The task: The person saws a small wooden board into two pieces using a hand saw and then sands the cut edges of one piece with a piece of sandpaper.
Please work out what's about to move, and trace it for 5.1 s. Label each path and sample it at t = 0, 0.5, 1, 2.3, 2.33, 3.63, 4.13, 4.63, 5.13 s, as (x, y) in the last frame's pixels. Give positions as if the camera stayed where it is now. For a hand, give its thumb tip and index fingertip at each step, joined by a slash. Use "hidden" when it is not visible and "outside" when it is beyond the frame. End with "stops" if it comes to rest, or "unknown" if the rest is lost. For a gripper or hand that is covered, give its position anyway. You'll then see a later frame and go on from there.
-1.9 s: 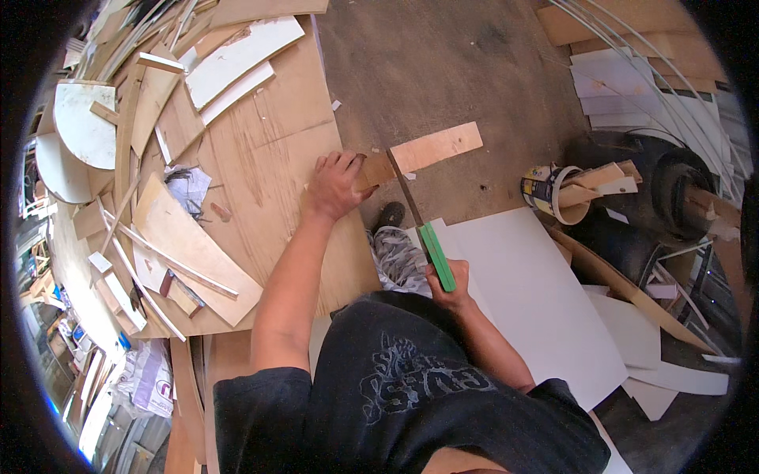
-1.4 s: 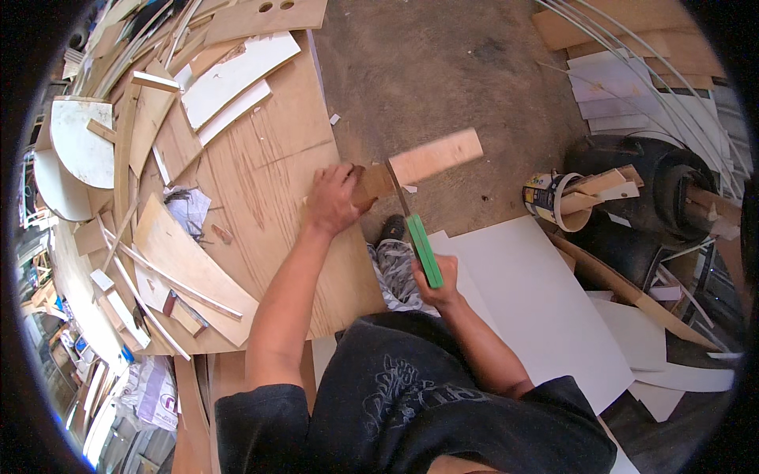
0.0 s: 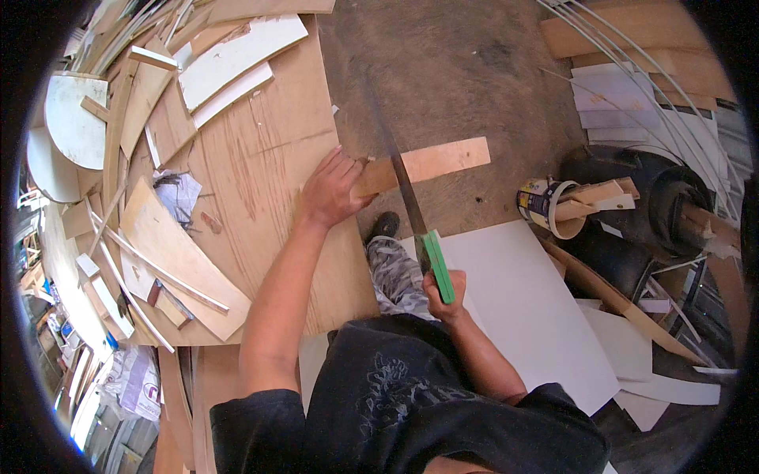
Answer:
hand saw with green handle: (414, 213) (405, 188) (403, 185) (398, 173) (397, 171) (398, 148) (404, 149) (410, 166) (413, 157)
narrow wooden board with one white face: (404, 168) (399, 170) (400, 169) (393, 137) (394, 134) (394, 127) (392, 136) (388, 130) (381, 124)
left hand: (371, 197)/(362, 160) (369, 198)/(362, 163) (366, 195)/(360, 159) (363, 171)/(350, 138) (362, 168)/(350, 135) (364, 158)/(352, 124) (366, 162)/(356, 128) (367, 154)/(355, 120) (368, 150)/(356, 115)
right hand: (417, 275)/(425, 278) (418, 257)/(419, 261) (416, 249)/(418, 253) (407, 238)/(410, 241) (406, 235)/(409, 239) (411, 218)/(417, 226) (415, 221)/(419, 229) (421, 225)/(427, 242) (437, 198)/(442, 222)

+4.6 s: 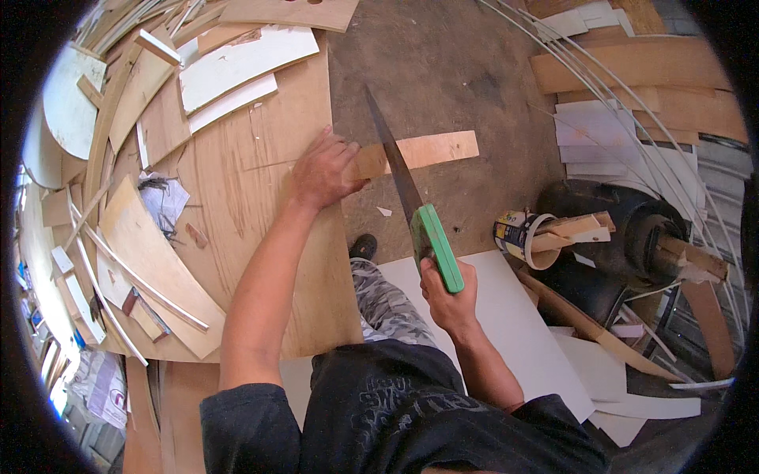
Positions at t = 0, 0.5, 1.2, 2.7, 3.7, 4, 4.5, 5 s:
hand saw with green handle: (410, 197) (418, 189) (423, 191) (426, 201) (426, 191) (416, 176) (421, 192) (432, 204)
right hand: (417, 256)/(421, 272) (438, 231)/(441, 254) (443, 224)/(446, 245) (452, 232)/(455, 257) (453, 226)/(456, 249) (436, 207)/(438, 232) (445, 230)/(447, 252) (447, 247)/(448, 273)

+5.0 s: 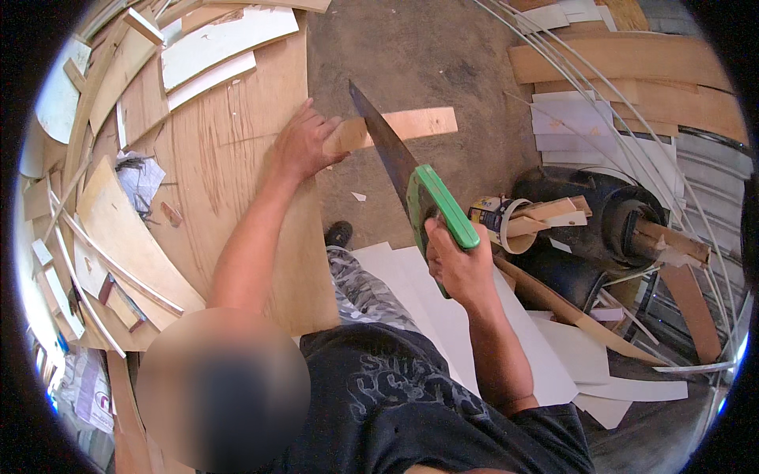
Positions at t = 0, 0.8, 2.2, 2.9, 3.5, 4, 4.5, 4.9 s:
hand saw with green handle: (407, 174) (406, 177) (399, 155) (395, 160) (362, 191) (360, 191) (370, 208) (371, 207)
narrow wooden board with one white face: (364, 133) (367, 134) (368, 135) (367, 140) (350, 168) (352, 167) (353, 168) (352, 161)
left hand: (343, 154)/(338, 119) (343, 157)/(341, 121) (349, 157)/(344, 122) (344, 157)/(340, 123) (317, 176)/(302, 160) (322, 193)/(307, 162) stops
right hand: (423, 217)/(425, 244) (422, 223)/(425, 248) (415, 204)/(415, 227) (409, 206)/(410, 226) (354, 250)/(361, 263) (357, 245)/(366, 260) (372, 268)/(379, 277) (379, 274)/(384, 283)

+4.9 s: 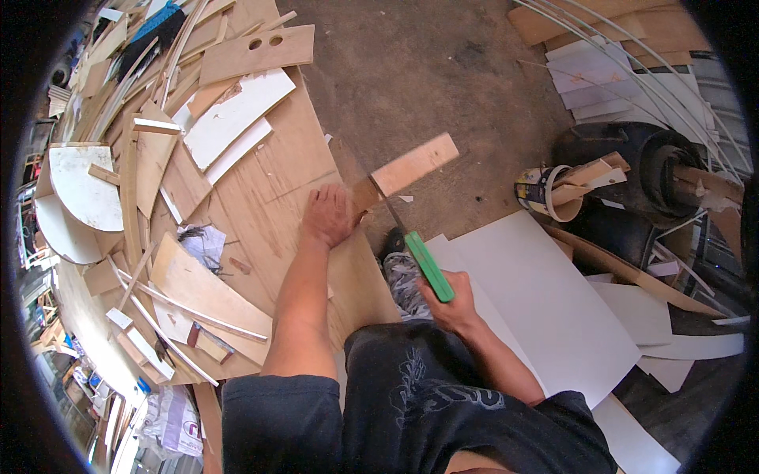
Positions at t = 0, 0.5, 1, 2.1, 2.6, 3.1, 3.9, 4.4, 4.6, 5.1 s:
hand saw with green handle: (402, 228) (393, 209) (404, 227) (397, 212) (411, 231) (397, 213) (398, 213) (408, 230) (399, 213) (401, 216)
right hand: (418, 282)/(425, 287) (411, 262)/(418, 269) (417, 278)/(425, 287) (414, 258)/(421, 270) (425, 274)/(434, 287) (413, 262)/(420, 274) (417, 263)/(425, 276) (426, 266)/(430, 284) (418, 249)/(425, 268) (422, 258)/(430, 274)

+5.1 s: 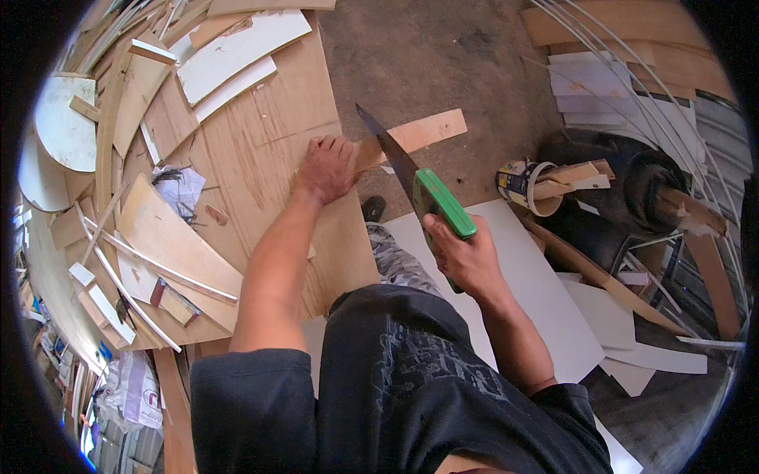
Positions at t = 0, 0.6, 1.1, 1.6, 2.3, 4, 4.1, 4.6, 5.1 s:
hand saw with green handle: (409, 177) (411, 184) (413, 185) (423, 208) (410, 187) (418, 205) (418, 200) (411, 195) (420, 199)
narrow wooden board with one white face: (382, 147) (383, 157) (386, 162) (387, 161) (388, 157) (390, 149) (390, 146) (393, 168) (393, 147)
right hand: (427, 222)/(432, 241) (431, 225)/(436, 245) (432, 225)/(439, 246) (438, 245)/(442, 265) (429, 226)/(432, 245) (428, 262)/(433, 268) (425, 258)/(431, 264) (420, 243)/(425, 251) (430, 246)/(434, 248)

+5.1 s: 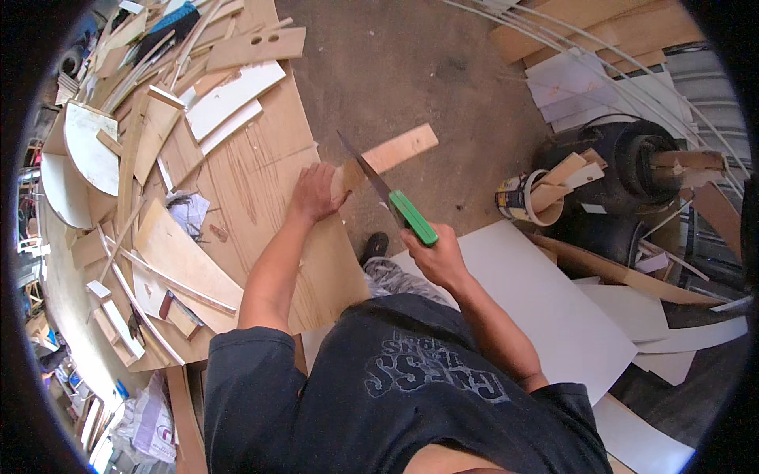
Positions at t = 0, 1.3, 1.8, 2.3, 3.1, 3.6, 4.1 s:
hand saw with green handle: (387, 193) (402, 230) (398, 222) (405, 223) (434, 193) (389, 193) (370, 187)
narrow wooden board with one white face: (370, 162) (366, 150) (350, 146) (355, 144) (344, 155) (351, 170) (351, 172)
left hand: (346, 190)/(333, 171) (330, 176)/(332, 162) (321, 177)/(312, 173) (322, 169)/(315, 163) (328, 186)/(308, 163) (337, 185)/(322, 169) (339, 181)/(324, 169)
right hand: (402, 235)/(410, 240) (412, 287)/(417, 287) (422, 276)/(429, 276) (427, 273)/(434, 272) (445, 271)/(451, 275) (412, 241)/(418, 259) (391, 229)/(400, 246)

